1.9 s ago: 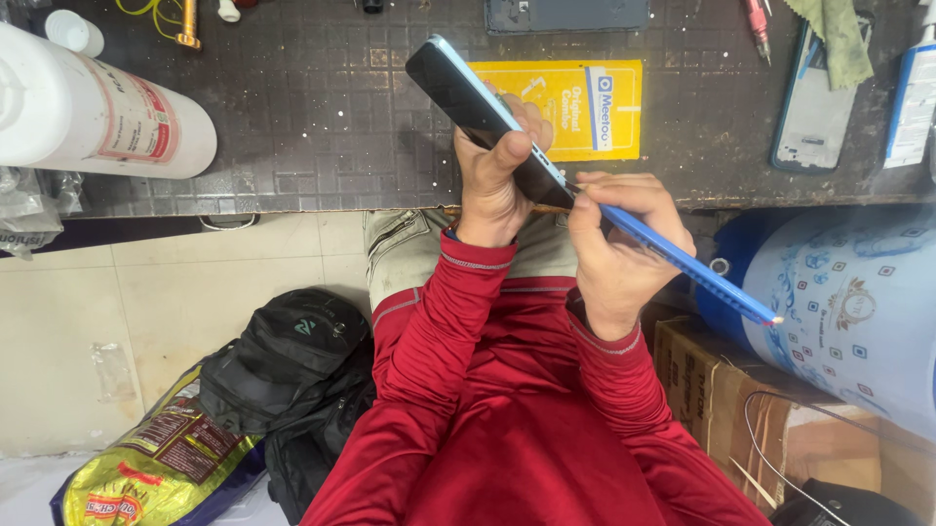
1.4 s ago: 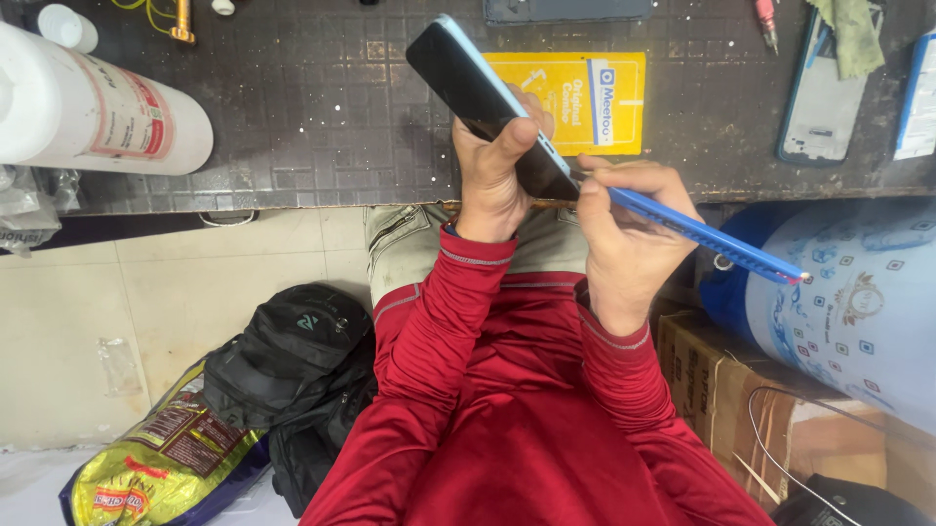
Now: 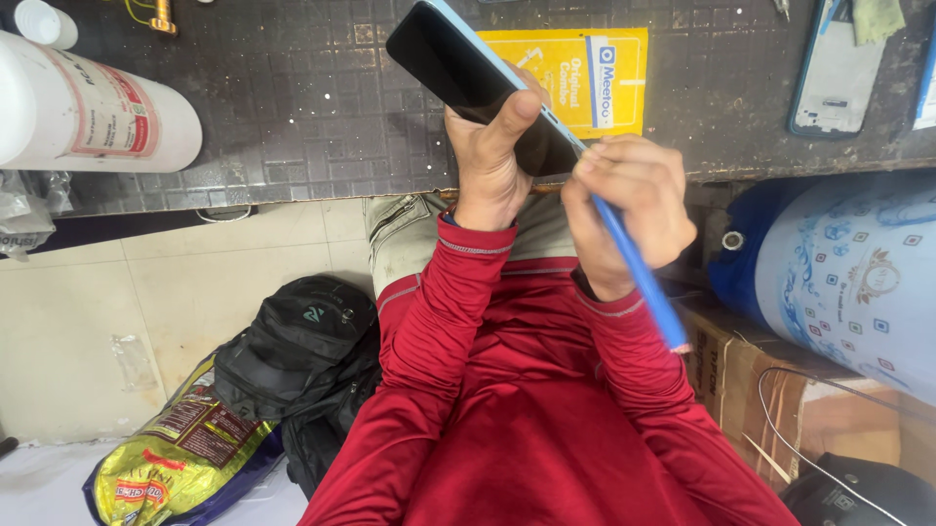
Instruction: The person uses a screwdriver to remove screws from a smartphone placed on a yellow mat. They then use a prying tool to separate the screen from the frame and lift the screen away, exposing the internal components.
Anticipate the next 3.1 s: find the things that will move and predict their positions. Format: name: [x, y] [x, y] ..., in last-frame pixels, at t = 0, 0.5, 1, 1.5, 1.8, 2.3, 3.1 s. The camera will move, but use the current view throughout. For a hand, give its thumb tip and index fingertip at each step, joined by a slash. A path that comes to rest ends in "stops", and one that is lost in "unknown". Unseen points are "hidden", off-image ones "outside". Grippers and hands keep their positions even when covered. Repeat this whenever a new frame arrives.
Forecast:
smartphone: [483, 91] [484, 89] [490, 83] [494, 85] [496, 83] [504, 82] [511, 70]
blue utility knife: [636, 260] [634, 260] [618, 258] [764, 207] [812, 39] outside outside
light blue phone frame: [507, 73] [509, 70] [515, 62] [517, 65] [521, 64] [536, 68] [551, 49]
left hand: [534, 103]/[519, 84] [533, 98]/[515, 83] [541, 93]/[506, 62] [536, 93]/[500, 62] [538, 91]/[507, 66] [554, 92]/[516, 60] [574, 77]/[537, 57]
right hand: [580, 157]/[588, 165] [580, 156]/[593, 162] [582, 155]/[592, 160] [669, 132]/[708, 124] [771, 80]/[745, 104] [806, 90]/[824, 77] [611, 127]/[626, 123]

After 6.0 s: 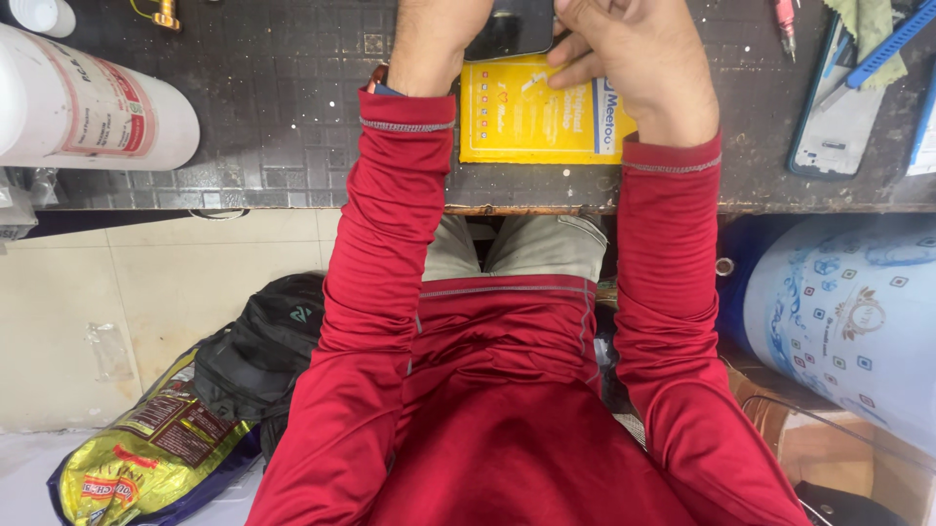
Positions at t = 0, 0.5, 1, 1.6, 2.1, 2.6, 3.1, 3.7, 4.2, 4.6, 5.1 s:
smartphone: hidden hidden outside [493, 29] [501, 76] [506, 79] [506, 76] [512, 69] [518, 83] [519, 79] [539, 86]
light blue phone frame: hidden hidden outside [511, 33] [522, 57] [535, 61] [539, 64] [553, 59] [558, 69] [560, 69] [587, 79]
small SIM tray: hidden [560, 12] outside outside outside outside hidden hidden hidden hidden hidden
right hand: outside outside outside outside [554, 174]/[558, 161] [557, 177]/[559, 168] [558, 172]/[562, 164] [564, 173]/[569, 162] [563, 166]/[570, 160] [567, 148]/[567, 150] [591, 79]/[598, 55]

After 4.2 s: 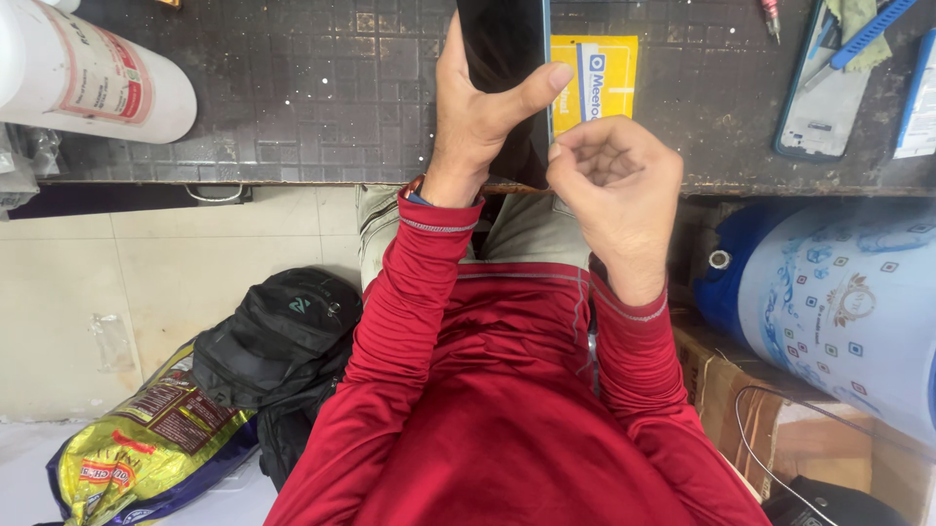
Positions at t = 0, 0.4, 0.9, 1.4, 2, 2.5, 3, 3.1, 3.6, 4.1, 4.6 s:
smartphone: [509, 66] [510, 63] [530, 70] [540, 80] [545, 87] [570, 83] [558, 111] [538, 102] [524, 103] [524, 108] [523, 113]
light blue phone frame: [548, 53] [550, 52] [577, 63] [585, 82] [591, 88] [635, 20] [596, 96] [567, 99] [545, 104] [545, 108] [545, 114]
yellow Meetoo packet: [567, 96] [567, 96] [567, 96] [567, 96] [567, 96] [567, 96] [496, 88] [499, 90] [445, 120] stops
left hand: [561, 72]/[524, 0] [562, 76]/[531, 7] [570, 89]/[547, 18] [586, 115]/[557, 25] [592, 125]/[560, 31] [545, 87]/[537, 22] [486, 63]/[560, 66] [487, 30]/[541, 37] [497, 0]/outside [496, 2]/outside [499, 7]/outside
right hand: [554, 149]/[561, 143] [558, 130]/[557, 133] [578, 58]/[585, 35] [605, 12]/[605, 12] [623, 0]/[617, 32] [607, 28]/[632, 8] [561, 145]/[618, 151] [534, 159]/[585, 159] [523, 204]/[553, 159] [521, 212]/[548, 166] [524, 216]/[547, 169]

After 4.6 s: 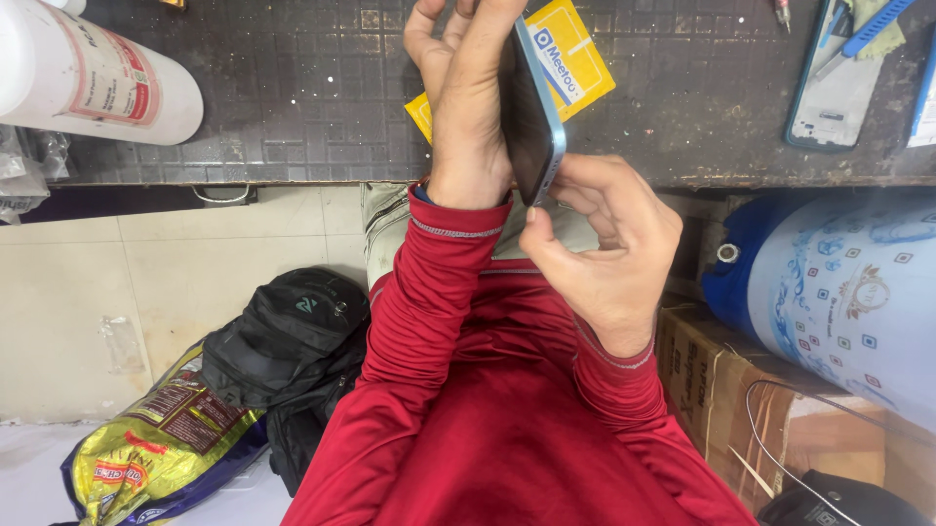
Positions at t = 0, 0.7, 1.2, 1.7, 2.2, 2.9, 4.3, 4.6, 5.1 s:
smartphone: [529, 108] [541, 90] [543, 94] [539, 89] [542, 95] [551, 101] [570, 102] [564, 99] [507, 104]
light blue phone frame: [551, 108] [563, 96] [567, 107] [560, 79] [574, 89] [581, 90] [617, 103] [610, 100] [516, 90]
left hand: [504, 1]/outside [564, 35]/[544, 22] [580, 55]/[550, 27] [592, 91]/[536, 9] [599, 118]/[535, 14] [584, 115]/[533, 14] [607, 147]/[548, 13] [593, 122]/outside [475, 61]/[537, 10]
right hand: [532, 212]/[555, 164] [557, 195]/[587, 139] [584, 188]/[597, 182] [581, 197]/[584, 145] [585, 173]/[590, 138] [590, 124]/[615, 68] [642, 33]/[649, 0] [638, 8]/outside [548, 100]/[580, 56]

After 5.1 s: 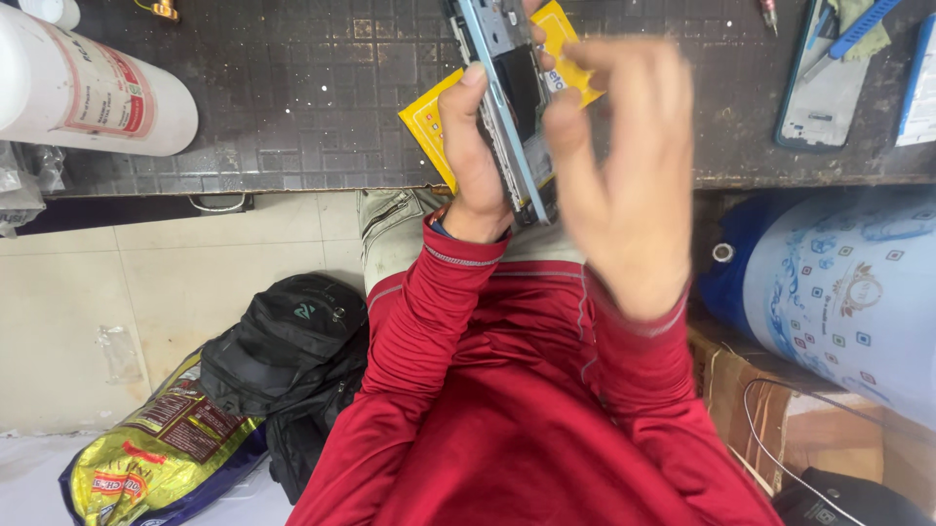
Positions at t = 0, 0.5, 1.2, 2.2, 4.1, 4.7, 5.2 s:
smartphone: [500, 110] [490, 100] [487, 110] [506, 123] [435, 132] [444, 129] [444, 130]
light blue phone frame: [509, 95] [504, 85] [489, 99] [504, 103] outside outside outside
yellow Meetoo packet: [439, 120] [439, 120] [439, 120] [439, 120] [526, 84] [549, 107] [542, 115]
left hand: [468, 67]/[528, 16] [458, 72]/[506, 26] [427, 86]/[497, 39] [458, 80]/[527, 54] [393, 114]/[429, 39] [419, 114]/[438, 37] [421, 109]/[440, 37]
right hand: [540, 106]/[571, 62] [499, 183]/[551, 120] [483, 230]/[530, 131] [523, 67]/[514, 49] [558, 36]/[547, 3] [597, 90]/[610, 52] [532, 23]/[533, 19]

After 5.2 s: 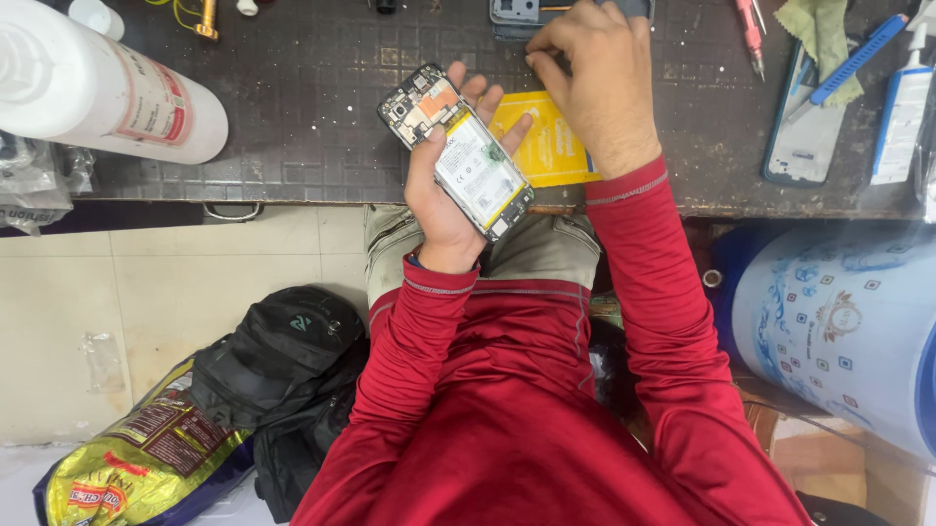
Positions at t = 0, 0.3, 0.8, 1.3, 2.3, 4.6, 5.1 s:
smartphone: [455, 152] [457, 156] [462, 167] [462, 173] [465, 169] [515, 137] [517, 135]
left hand: [435, 131]/[455, 66] [437, 138]/[458, 73] [446, 146]/[468, 85] [447, 155]/[469, 95] [447, 156]/[472, 84] [454, 105]/[543, 39] [458, 105]/[547, 37]
right hand: [540, 58]/[541, 55] [535, 61]/[543, 64] [555, 51]/[560, 43] [542, 82]/[549, 76] [597, 26]/[621, 1] unknown

